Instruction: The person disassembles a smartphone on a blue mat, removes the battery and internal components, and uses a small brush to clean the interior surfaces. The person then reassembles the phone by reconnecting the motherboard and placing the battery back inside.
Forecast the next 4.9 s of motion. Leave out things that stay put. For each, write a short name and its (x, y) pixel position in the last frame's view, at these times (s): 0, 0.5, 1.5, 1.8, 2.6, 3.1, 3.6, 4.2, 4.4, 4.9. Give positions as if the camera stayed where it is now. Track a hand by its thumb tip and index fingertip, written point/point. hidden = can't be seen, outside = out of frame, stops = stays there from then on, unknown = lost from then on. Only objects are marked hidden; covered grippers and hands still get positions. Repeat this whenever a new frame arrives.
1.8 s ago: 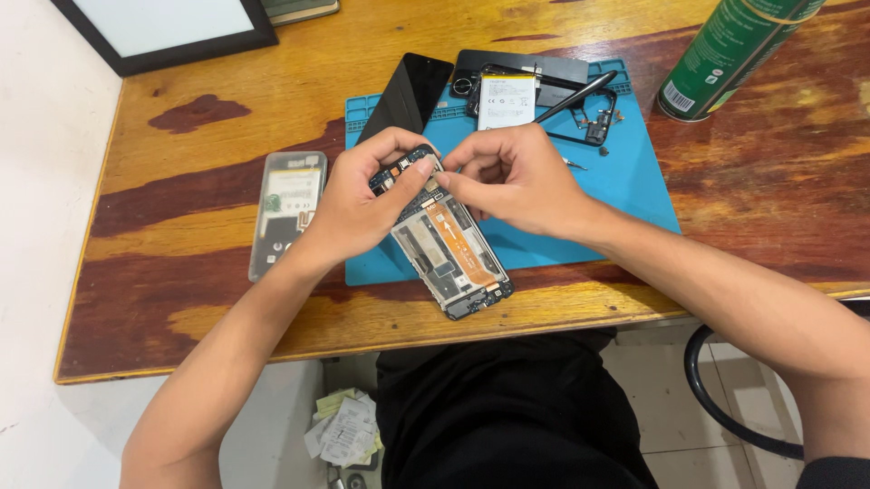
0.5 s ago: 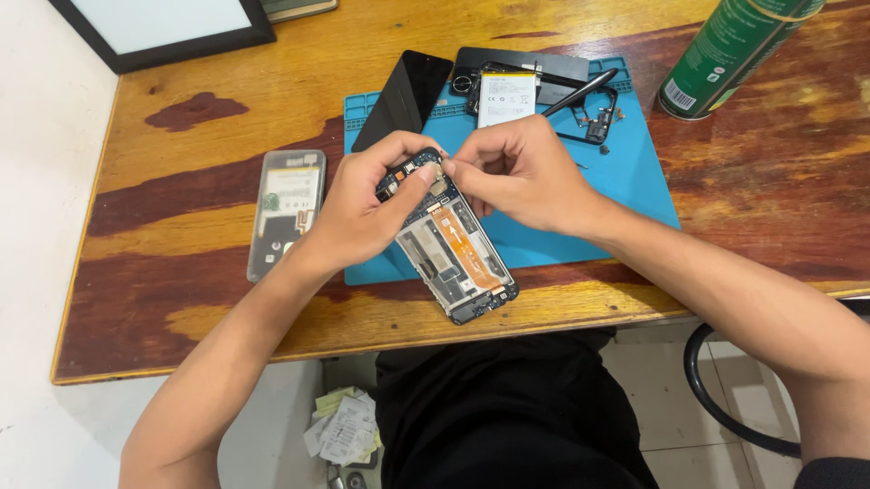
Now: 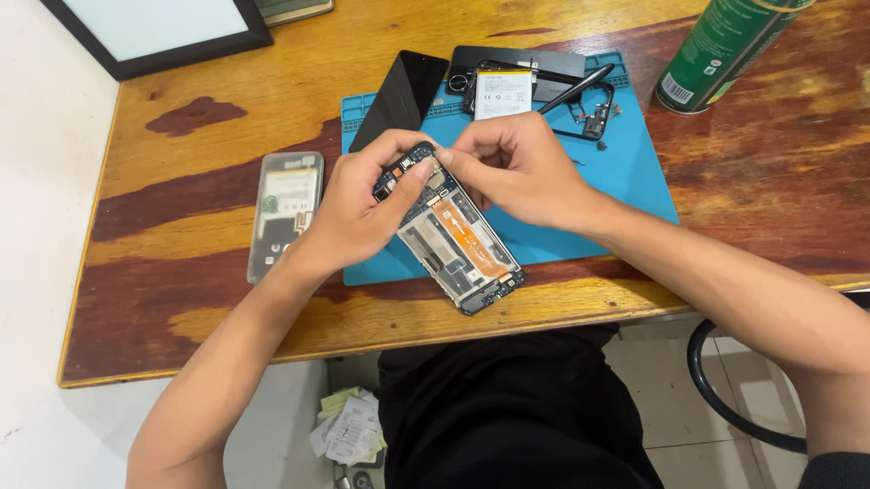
opened smartphone chassis with exposed motherboard: (447, 228) (445, 224) (461, 214) stops
left hand: (427, 170)/(436, 157) (424, 166)/(428, 151) (408, 147)/(419, 162) (409, 150)/(419, 162) (412, 165)/(409, 148) (414, 168)/(405, 157) (416, 173)/(409, 166) (419, 172)/(419, 157) (418, 175)/(420, 158) (414, 167)/(414, 135)
right hand: (448, 159)/(451, 181) (439, 167)/(438, 170) (448, 172)/(426, 155) (447, 174)/(428, 159) (446, 175)/(433, 149) (444, 176)/(432, 151) (445, 176)/(433, 151) (444, 178)/(431, 153) (445, 177)/(432, 153) (447, 173)/(437, 148)

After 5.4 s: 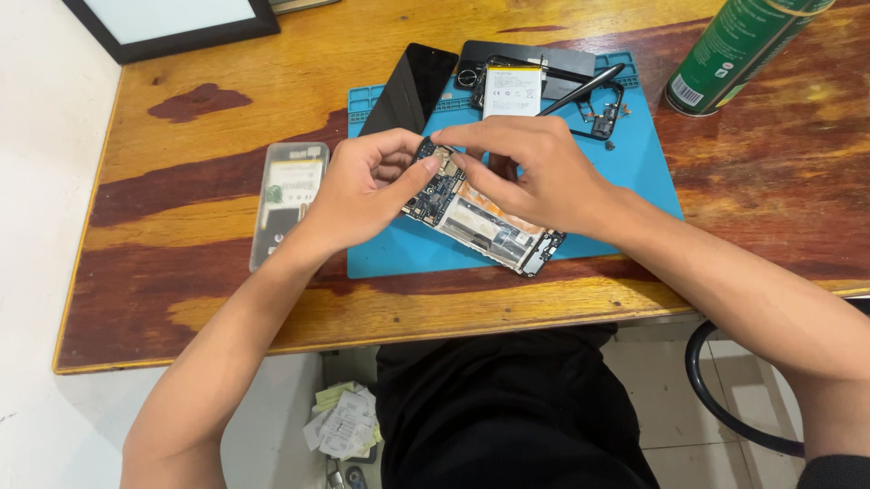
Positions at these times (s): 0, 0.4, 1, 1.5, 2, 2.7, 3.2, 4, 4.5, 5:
left hand: (435, 164)/(442, 163) (432, 158)/(443, 165) (424, 149)/(442, 158) (424, 147)/(440, 158) (424, 148)/(437, 163) (420, 143)/(436, 166) (423, 144)/(437, 166) (426, 148)/(440, 166) stops
right hand: (460, 163)/(440, 138) (462, 167)/(439, 143) (465, 163)/(442, 143) (462, 164)/(451, 142) (469, 155)/(459, 151) (471, 172)/(457, 156) (475, 178)/(456, 160) (466, 179)/(444, 150) (466, 182)/(441, 153) (462, 186)/(438, 154)

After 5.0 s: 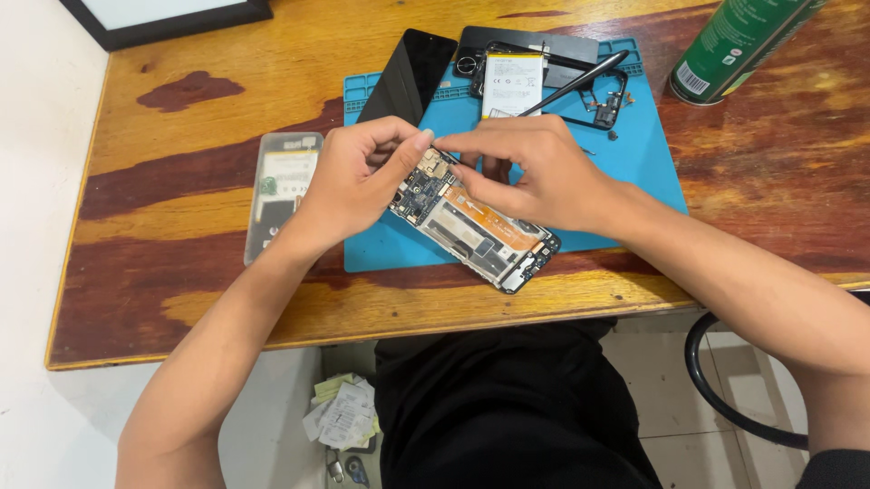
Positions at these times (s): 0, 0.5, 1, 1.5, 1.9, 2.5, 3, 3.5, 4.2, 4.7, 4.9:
opened smartphone chassis with exposed motherboard: (472, 217) (470, 217) (467, 215) (467, 215) (468, 215) (462, 213) (462, 213) (461, 214) (461, 215) (460, 213) (461, 202)
right hand: (461, 177)/(437, 144) (462, 178)/(437, 151) (466, 180)/(438, 154) (468, 178)/(438, 153) (468, 177)/(438, 152) (460, 185)/(438, 146) (463, 184)/(438, 150) (462, 187)/(432, 150) (462, 183)/(436, 152) (466, 179)/(443, 152) (469, 166)/(455, 134)

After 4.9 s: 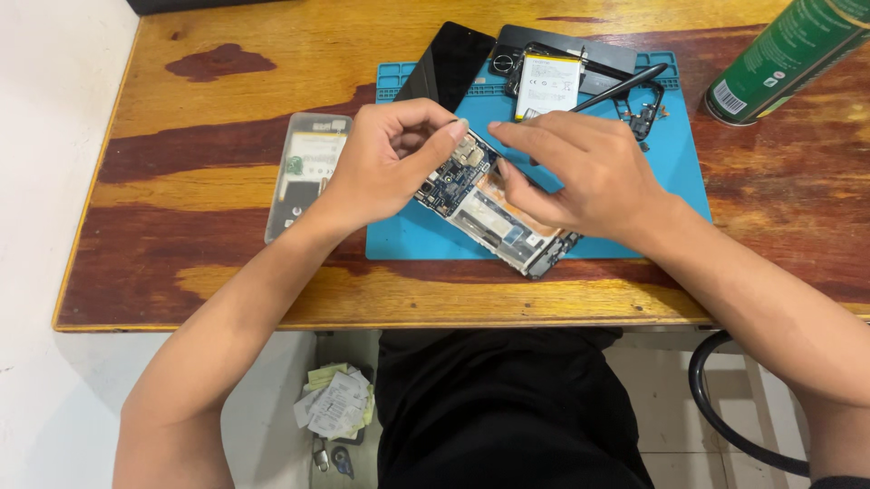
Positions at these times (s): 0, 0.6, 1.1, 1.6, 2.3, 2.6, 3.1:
opened smartphone chassis with exposed motherboard: (493, 200) (508, 160) (509, 163) (508, 164) stops
left hand: (461, 134)/(467, 141) (440, 106)/(455, 117) (443, 109)/(455, 115) (444, 111)/(457, 116) (451, 111)/(444, 123) (450, 113)/(446, 120) (448, 112)/(449, 116)
right hand: (506, 163)/(497, 130) (495, 212)/(484, 103) (499, 212)/(484, 107) (500, 211)/(473, 120) (501, 208)/(490, 118) (500, 206)/(481, 119) (500, 206)/(476, 126)

